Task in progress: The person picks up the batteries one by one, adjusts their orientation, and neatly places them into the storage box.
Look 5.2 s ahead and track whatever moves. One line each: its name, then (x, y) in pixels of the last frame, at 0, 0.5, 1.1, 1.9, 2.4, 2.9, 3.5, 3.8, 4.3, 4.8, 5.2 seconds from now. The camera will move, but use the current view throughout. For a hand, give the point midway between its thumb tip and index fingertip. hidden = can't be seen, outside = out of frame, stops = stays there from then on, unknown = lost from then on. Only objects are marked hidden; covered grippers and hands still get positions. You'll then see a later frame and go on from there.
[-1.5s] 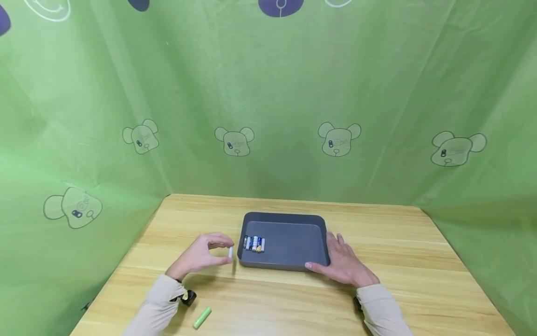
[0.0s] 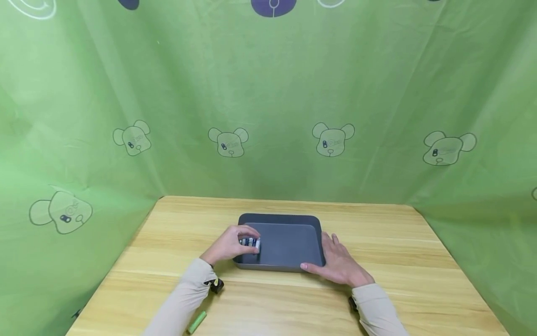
lime green battery: (197, 322) (197, 322) (197, 322) (197, 322) (197, 322) (197, 322) (196, 325) (199, 318) (199, 305) (209, 297) (214, 291)
left hand: (272, 243) (274, 245) (276, 246) (276, 248) (264, 241) (237, 256) (223, 311) (217, 318) (220, 303) (222, 304) (230, 297)

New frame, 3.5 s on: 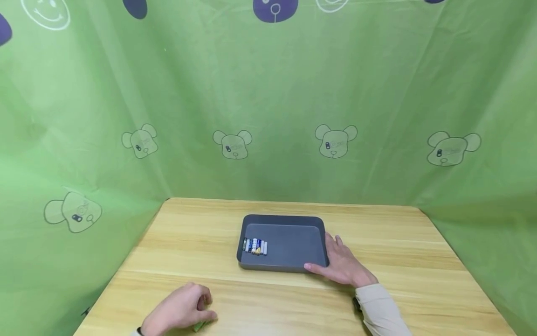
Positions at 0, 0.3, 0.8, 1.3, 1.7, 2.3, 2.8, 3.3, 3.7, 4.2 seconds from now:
lime green battery: (201, 323) (204, 316) (204, 304) (214, 296) (219, 291) (223, 288) (234, 272) (242, 259) (252, 250) (261, 243)
left hand: (227, 310) (221, 316) (224, 302) (226, 303) (234, 297) (239, 291) (249, 272) (257, 258) (266, 249) (275, 243)

